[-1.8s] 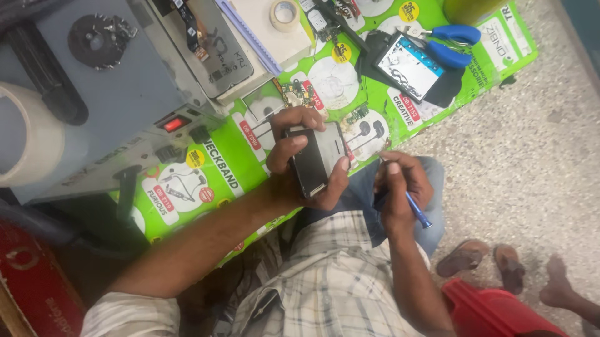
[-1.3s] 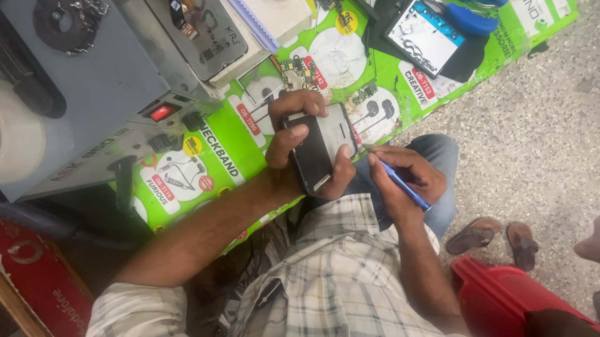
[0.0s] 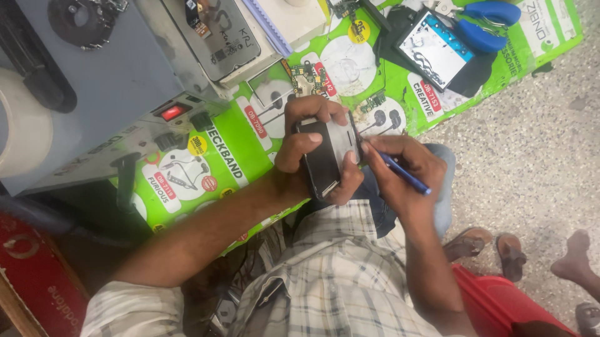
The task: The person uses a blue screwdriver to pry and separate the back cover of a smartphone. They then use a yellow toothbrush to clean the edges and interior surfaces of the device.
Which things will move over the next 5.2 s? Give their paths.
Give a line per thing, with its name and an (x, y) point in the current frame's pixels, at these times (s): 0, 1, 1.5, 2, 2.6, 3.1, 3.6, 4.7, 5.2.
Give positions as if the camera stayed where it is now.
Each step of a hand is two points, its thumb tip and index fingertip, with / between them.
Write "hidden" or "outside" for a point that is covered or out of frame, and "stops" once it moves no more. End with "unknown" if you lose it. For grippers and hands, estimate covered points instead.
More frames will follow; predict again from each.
black and silver smartphone: (328, 154) (303, 132) (306, 134) (304, 131) (304, 131) (304, 135) (310, 138) (307, 138) (313, 156)
blue screwdriver: (394, 166) (391, 177) (389, 196) (381, 191) (383, 183) (386, 189) (387, 198) (385, 195) (384, 202)
left hand: (348, 150)/(319, 140) (313, 133)/(280, 85) (309, 127)/(293, 72) (305, 121)/(289, 71) (303, 122)/(291, 72) (303, 125)/(292, 77) (315, 118)/(305, 81) (304, 130)/(297, 78) (311, 126)/(312, 94)
right hand: (368, 145)/(375, 143) (366, 158)/(374, 157) (364, 180)/(372, 179) (356, 171)/(364, 171) (355, 165)/(363, 163) (359, 174)/(367, 171) (358, 185)/(368, 180) (366, 175)/(370, 177) (364, 181)/(369, 183)

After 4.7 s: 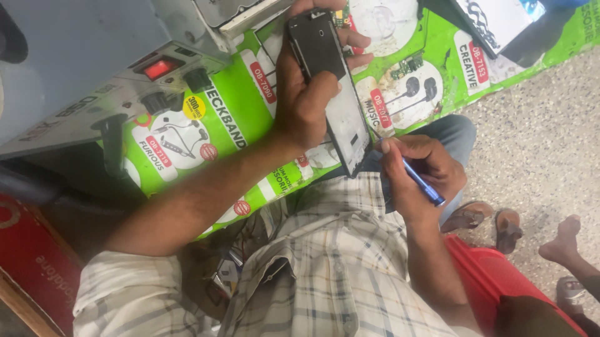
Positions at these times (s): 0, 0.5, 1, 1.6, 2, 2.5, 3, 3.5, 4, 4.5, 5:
black and silver smartphone: (331, 94) (337, 117) (342, 121) (342, 125) (344, 126) (345, 120) (340, 107) (336, 103) (340, 100) stops
blue screwdriver: (410, 170) (408, 178) (398, 176) (396, 132) (390, 105) (391, 108) (399, 103) (395, 110) (395, 116) (394, 117) (395, 111)
left hand: (328, 82)/(331, 9) (339, 78)/(348, 34) (334, 78)/(354, 39) (335, 82)/(354, 37) (338, 84)/(354, 39) (341, 90)/(358, 27) (336, 72)/(374, 17) (349, 72)/(373, 38) (358, 77)/(378, 43) (358, 77)/(378, 44) (358, 72)/(379, 42)
right hand: (391, 146)/(395, 148) (388, 152)/(392, 154) (380, 146)/(389, 153) (375, 101)/(383, 115) (370, 72)/(376, 85) (375, 73)/(382, 82) (380, 65)/(397, 69) (381, 75)/(393, 88) (385, 85)/(399, 95) (381, 88)/(396, 97) (384, 84)/(398, 92)

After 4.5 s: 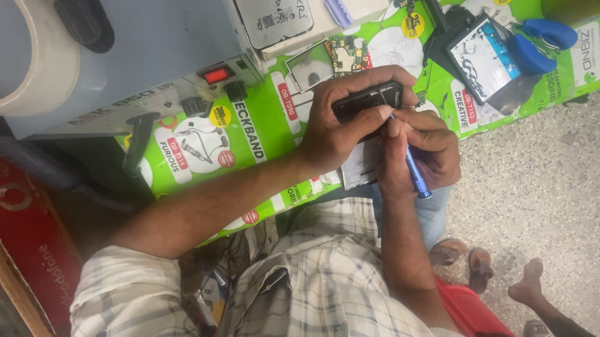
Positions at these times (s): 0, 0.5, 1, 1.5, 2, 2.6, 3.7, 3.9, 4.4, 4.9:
blue screwdriver: (407, 150) (408, 145) (406, 145) (396, 147) stops
left hand: (383, 113)/(402, 88) (383, 109)/(403, 86) (388, 107)/(404, 86) (392, 103)/(406, 84) (382, 111)/(409, 75) (371, 114)/(404, 83) (364, 114)/(403, 86) (367, 114)/(404, 82) (364, 116)/(401, 87) (367, 117)/(402, 87)
right hand: (398, 124)/(410, 133) (400, 121)/(411, 129) (399, 121)/(410, 129) (395, 114)/(404, 133) (392, 113)/(399, 133) (388, 113)/(400, 127) (380, 117)/(395, 127) (382, 121)/(399, 130) (377, 118)/(392, 126) (383, 119)/(398, 126)

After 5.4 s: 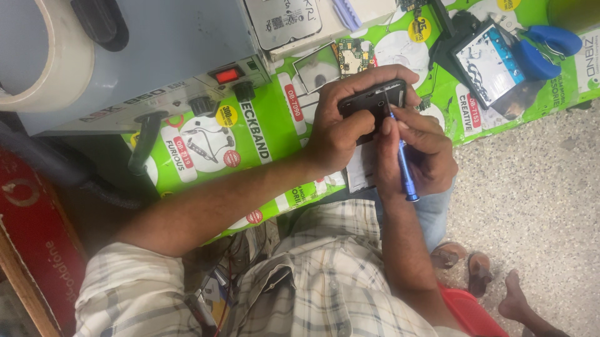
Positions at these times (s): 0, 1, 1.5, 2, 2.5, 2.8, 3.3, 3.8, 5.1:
blue screwdriver: (400, 150) (402, 150) (405, 149) (404, 151) (407, 151) (410, 152) (400, 151) (401, 152) (413, 154)
left hand: (372, 119)/(408, 86) (376, 118)/(410, 89) (379, 120)/(410, 88) (377, 121)/(410, 89) (379, 122)/(411, 88) (382, 121)/(410, 88) (375, 122)/(407, 91) (379, 122)/(406, 90) (385, 91)/(410, 80)
right hand: (388, 122)/(402, 128) (388, 123)/(405, 131) (394, 122)/(410, 129) (393, 123)/(409, 129) (397, 127)/(413, 132) (400, 126)/(416, 131) (389, 126)/(405, 131) (389, 126)/(405, 132) (409, 127)/(423, 131)

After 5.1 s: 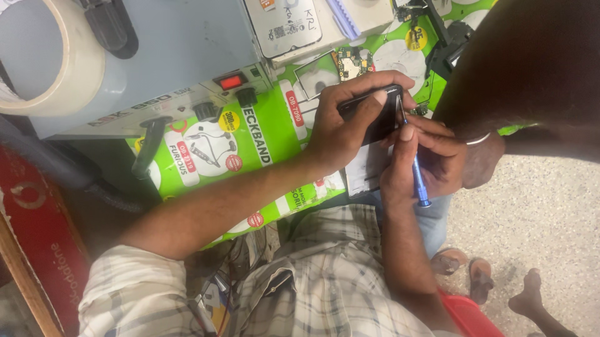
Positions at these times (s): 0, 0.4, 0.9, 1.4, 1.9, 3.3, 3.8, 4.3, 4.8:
left hand: (384, 94)/(410, 83) (394, 101)/(410, 84) (395, 103)/(412, 84) (391, 104)/(409, 85) (375, 119)/(410, 87) stops
right hand: (409, 130)/(423, 133) (417, 130)/(429, 133) (419, 127)/(431, 132) (414, 126)/(424, 131) (386, 122)/(402, 128) (387, 106)/(406, 114) (387, 101)/(407, 106) (392, 116)/(406, 122) (391, 100)/(405, 109)

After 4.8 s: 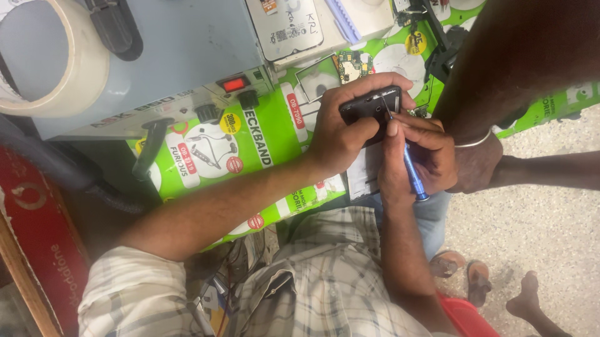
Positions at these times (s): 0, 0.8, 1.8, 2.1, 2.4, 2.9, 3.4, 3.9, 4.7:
black and silver smartphone: (368, 140) (372, 139) (367, 138) (370, 139) (376, 127) (366, 116) (371, 113) (390, 137) (397, 145)
blue screwdriver: (405, 152) (414, 151) (417, 181) (420, 209) (424, 200) (423, 187) (430, 185) (423, 191) (389, 211)
left hand: (375, 123)/(406, 88) (377, 119)/(412, 86) (363, 111)/(395, 79) (362, 116)/(393, 87) (366, 103)/(397, 75) (358, 95)/(383, 64) (396, 123)/(400, 77) (414, 138)/(429, 106) (424, 149)/(445, 122)
right hand: (392, 101)/(407, 109) (407, 96)/(421, 103) (411, 145)/(415, 157) (414, 178)/(418, 189) (416, 169)/(422, 176) (409, 155)/(411, 165) (414, 155)/(418, 162) (406, 168)/(413, 174) (371, 191)/(385, 192)

